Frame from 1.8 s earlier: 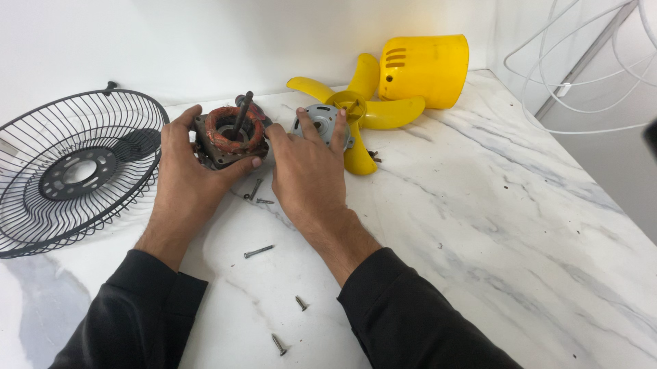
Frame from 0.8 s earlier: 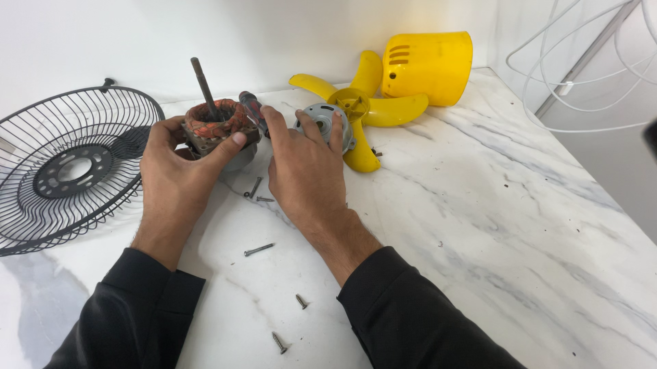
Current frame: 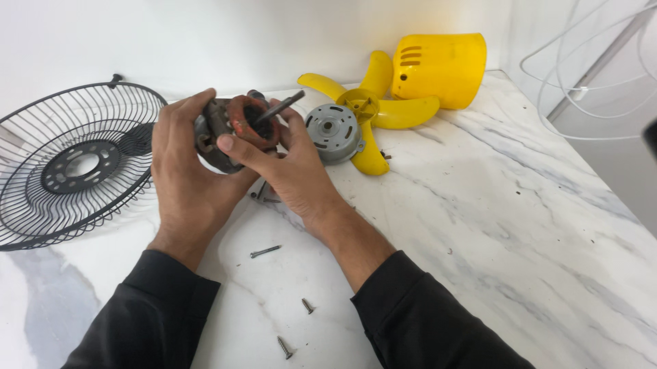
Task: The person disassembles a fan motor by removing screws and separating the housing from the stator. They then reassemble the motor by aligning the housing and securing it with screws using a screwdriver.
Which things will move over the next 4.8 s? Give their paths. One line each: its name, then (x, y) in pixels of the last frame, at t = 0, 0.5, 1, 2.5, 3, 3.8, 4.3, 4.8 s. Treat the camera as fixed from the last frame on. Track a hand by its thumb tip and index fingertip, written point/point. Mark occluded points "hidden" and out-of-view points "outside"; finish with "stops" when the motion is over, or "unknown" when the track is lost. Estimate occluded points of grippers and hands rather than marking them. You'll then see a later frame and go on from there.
fan motor with copper windings and shaft: (238, 130) (255, 133) (257, 129) (249, 136) (232, 133) (224, 139) stops
left hand: (264, 156)/(209, 97) (273, 167)/(236, 94) (275, 174)/(233, 95) (282, 182)/(236, 107) (265, 164)/(215, 110) (258, 156)/(196, 104) stops
right hand: (226, 139)/(265, 102) (243, 132)/(270, 112) (252, 118)/(263, 111) (252, 116)/(268, 115) (241, 127)/(273, 113) (268, 161)/(274, 136) (277, 171)/(276, 160) (281, 161)/(280, 148)

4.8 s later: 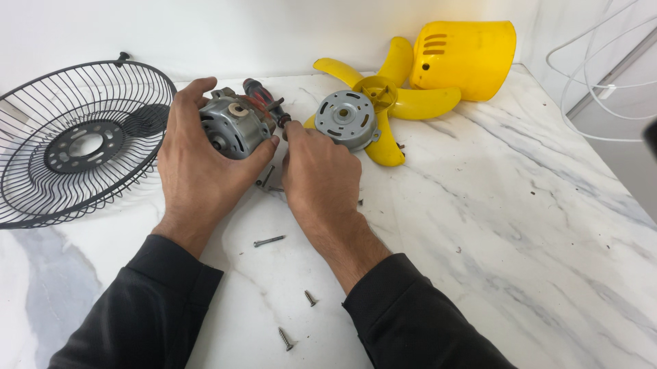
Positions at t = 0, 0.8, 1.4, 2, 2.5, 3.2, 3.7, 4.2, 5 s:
fan motor with copper windings and shaft: (237, 124) (220, 119) (213, 119) (214, 119) (223, 120) (222, 118) (213, 121) (223, 124) (225, 123)
red and black screwdriver: (276, 113) (272, 117) (288, 110) (294, 84) (320, 66) (332, 66) (357, 85) (361, 86) (319, 89)
left hand: (270, 145)/(208, 84) (259, 128)/(188, 85) (248, 122)/(175, 86) (248, 123)/(172, 88) (265, 131)/(185, 88) (267, 131)/(186, 82) (214, 111)/(168, 80) (182, 96)/(189, 79) (173, 90)/(234, 96)
right hand: (294, 150)/(293, 137) (284, 154)/(290, 140) (313, 115)/(305, 105) (321, 110)/(315, 91) (288, 111)/(296, 94) (286, 116)/(291, 94) (301, 112)/(298, 98) (323, 86)/(300, 88) (263, 114)/(265, 106)

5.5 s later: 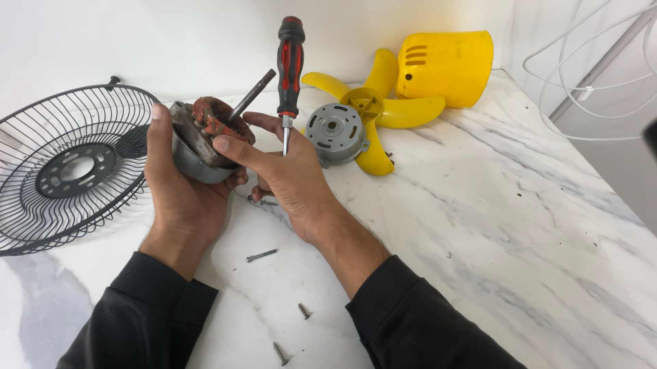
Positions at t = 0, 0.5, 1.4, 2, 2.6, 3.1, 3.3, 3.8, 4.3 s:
fan motor with copper windings and shaft: (210, 138) (218, 129) (242, 117) (232, 116) (236, 118) (234, 122) (238, 126) stops
red and black screwdriver: (288, 101) (289, 106) (313, 102) (308, 104) (308, 109) (306, 108) (299, 110) (310, 82) (315, 96)
left hand: (153, 111)/(223, 113) (155, 121)/(219, 104) (197, 138)/(229, 97) (203, 127)/(214, 96) (225, 137)/(216, 103) (228, 134)/(207, 110) (229, 132)/(209, 114) (225, 130)/(202, 119) (243, 142)/(210, 116)
right hand: (219, 144)/(239, 124) (223, 138)/(247, 125) (273, 108)/(268, 127) (271, 110)/(260, 131) (268, 116)/(259, 129) (271, 118)/(261, 127) (254, 123)/(256, 139) (278, 104)/(271, 102) (289, 106)/(267, 132)

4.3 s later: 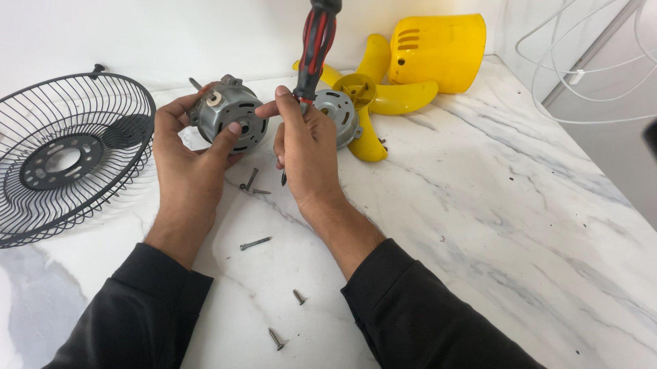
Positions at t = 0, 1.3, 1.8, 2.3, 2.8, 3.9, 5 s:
fan motor with copper windings and shaft: (229, 116) (235, 120) (240, 121) (240, 125) (241, 127) (237, 130) (231, 130)
red and black screwdriver: (307, 82) (324, 101) (319, 99) (314, 97) (304, 100) (284, 99) (303, 119)
left hand: (235, 130)/(201, 104) (240, 153)/(216, 111) (253, 151)/(227, 112) (264, 151)/(216, 119) (268, 155)/(206, 101) (268, 146)/(219, 126) (266, 160)/(199, 103)
right hand: (281, 92)/(259, 120) (284, 101)/(269, 105) (284, 102)/(271, 101) (280, 105)/(273, 98) (276, 111)/(267, 111) (252, 120)/(269, 101) (315, 74)/(308, 104)

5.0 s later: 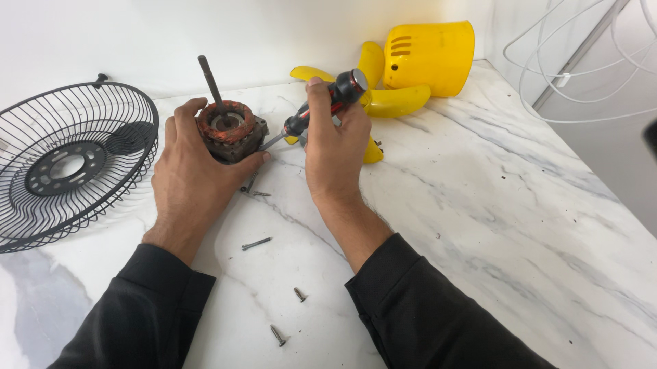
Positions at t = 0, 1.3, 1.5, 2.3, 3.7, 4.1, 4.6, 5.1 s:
fan motor with copper windings and shaft: (231, 132) (233, 133) (231, 131) (218, 127) stops
red and black screwdriver: (302, 121) (322, 140) (320, 138) (305, 133) (307, 156) (304, 153) (304, 150) (299, 128)
left hand: (265, 161)/(199, 106) (195, 116)/(200, 129) (247, 147)/(188, 109) (244, 152)/(181, 114) (236, 142)/(180, 115) (229, 140)/(186, 114) stops
right hand: (314, 77)/(307, 107) (348, 112)/(363, 109) (344, 109)/(357, 110) (310, 121)/(342, 103) (290, 167)/(326, 159) (286, 164)/(328, 159) (286, 161)/(322, 152) (316, 109)/(343, 94)

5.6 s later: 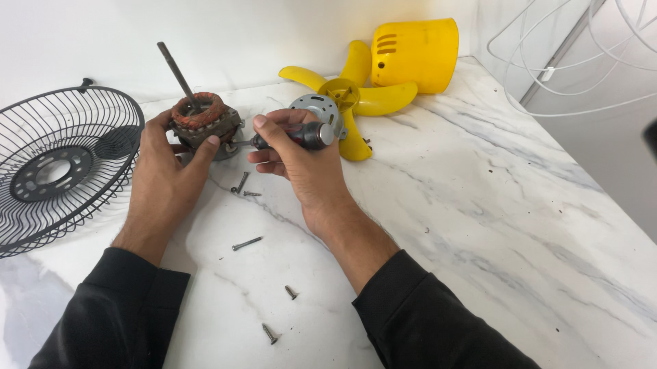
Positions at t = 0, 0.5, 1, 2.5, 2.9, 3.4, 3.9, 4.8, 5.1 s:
red and black screwdriver: (273, 139) (276, 139) (273, 142) (288, 137) (283, 139) (287, 135) (282, 133) (281, 122) (280, 119)
left hand: (214, 140)/(170, 119) (216, 142)/(173, 114) (223, 147)/(184, 118) (225, 151)/(179, 120) (231, 154)/(178, 117) (230, 153)/(168, 117) (230, 156)/(172, 119) stops
right hand: (257, 122)/(266, 123) (266, 109)/(275, 118) (248, 116)/(260, 125) (272, 137)/(296, 111) (275, 120)/(276, 124) (265, 128)/(290, 115) (268, 128)/(292, 115) (281, 122)/(297, 101) (286, 116)/(294, 92)

